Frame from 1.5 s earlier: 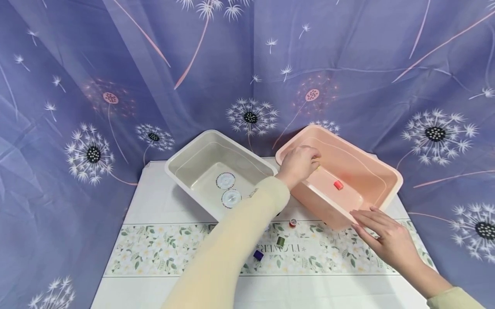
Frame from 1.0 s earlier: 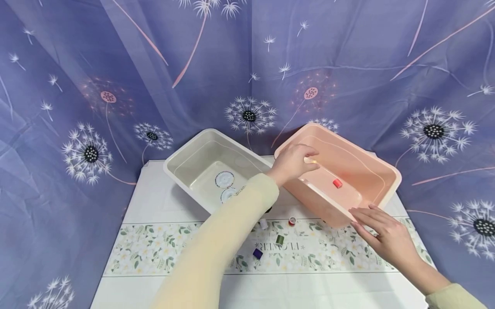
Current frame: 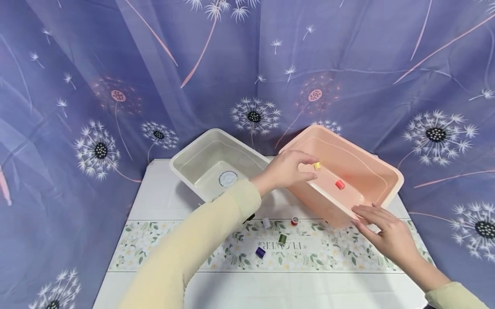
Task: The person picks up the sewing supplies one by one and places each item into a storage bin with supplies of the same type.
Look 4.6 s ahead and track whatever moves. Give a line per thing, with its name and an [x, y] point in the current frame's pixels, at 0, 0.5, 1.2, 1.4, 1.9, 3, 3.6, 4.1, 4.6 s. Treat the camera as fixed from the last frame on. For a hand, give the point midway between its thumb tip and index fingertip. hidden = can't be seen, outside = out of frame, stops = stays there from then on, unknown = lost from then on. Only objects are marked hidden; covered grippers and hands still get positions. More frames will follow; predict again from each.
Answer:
left hand: [321, 167] [318, 168] [313, 176] [309, 179] [301, 186] [295, 214] [289, 241] [275, 250] [263, 252]
right hand: [356, 216] [351, 216] [351, 216] [351, 212] [371, 193] [382, 185] [383, 187] stops

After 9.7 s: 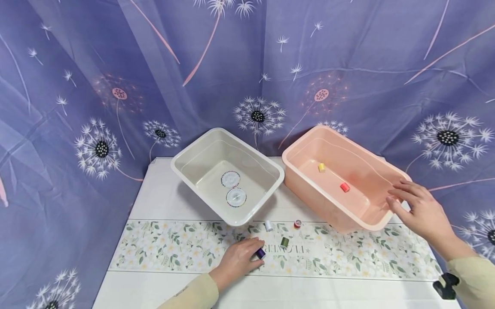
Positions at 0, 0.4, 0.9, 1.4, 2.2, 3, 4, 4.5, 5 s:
purple thread spool: [261, 253] [260, 251] [261, 253] [260, 253] [270, 257] [290, 236] [321, 179] [323, 163] [334, 162]
left hand: [267, 253] [266, 251] [267, 254] [265, 254] [273, 258] [295, 238] [325, 179] [329, 165] [338, 164]

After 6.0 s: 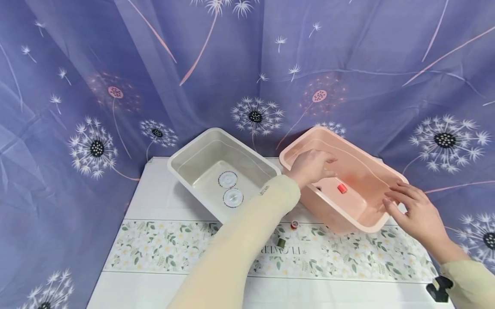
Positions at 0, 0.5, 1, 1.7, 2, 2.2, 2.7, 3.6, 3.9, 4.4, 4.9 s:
left hand: [339, 167] [336, 168] [335, 171] [317, 198] [308, 209] [305, 215] [299, 228] [278, 229] [275, 227] stops

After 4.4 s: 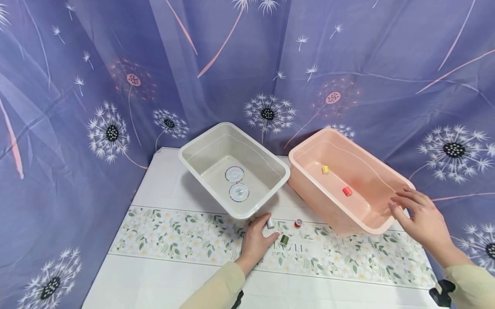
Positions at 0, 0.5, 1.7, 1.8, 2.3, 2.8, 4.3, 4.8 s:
white thread spool: [270, 223] [275, 224] [279, 223] [279, 223] [282, 225] [290, 226] [320, 199] [325, 182]
left hand: [277, 223] [276, 224] [283, 224] [284, 225] [285, 227] [293, 228] [322, 198] [328, 182]

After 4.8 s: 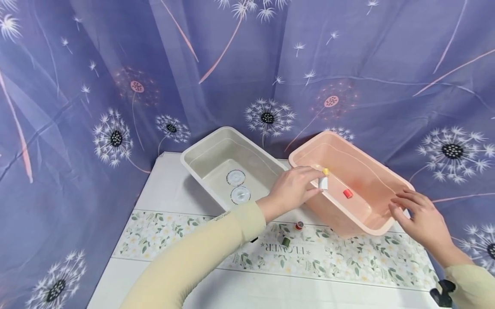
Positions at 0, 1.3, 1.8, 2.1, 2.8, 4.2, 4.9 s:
white thread spool: [323, 183] [328, 164] [328, 163] [329, 165] hidden hidden hidden
left hand: [327, 183] [331, 164] [331, 164] [332, 166] [334, 165] [328, 178] [319, 204]

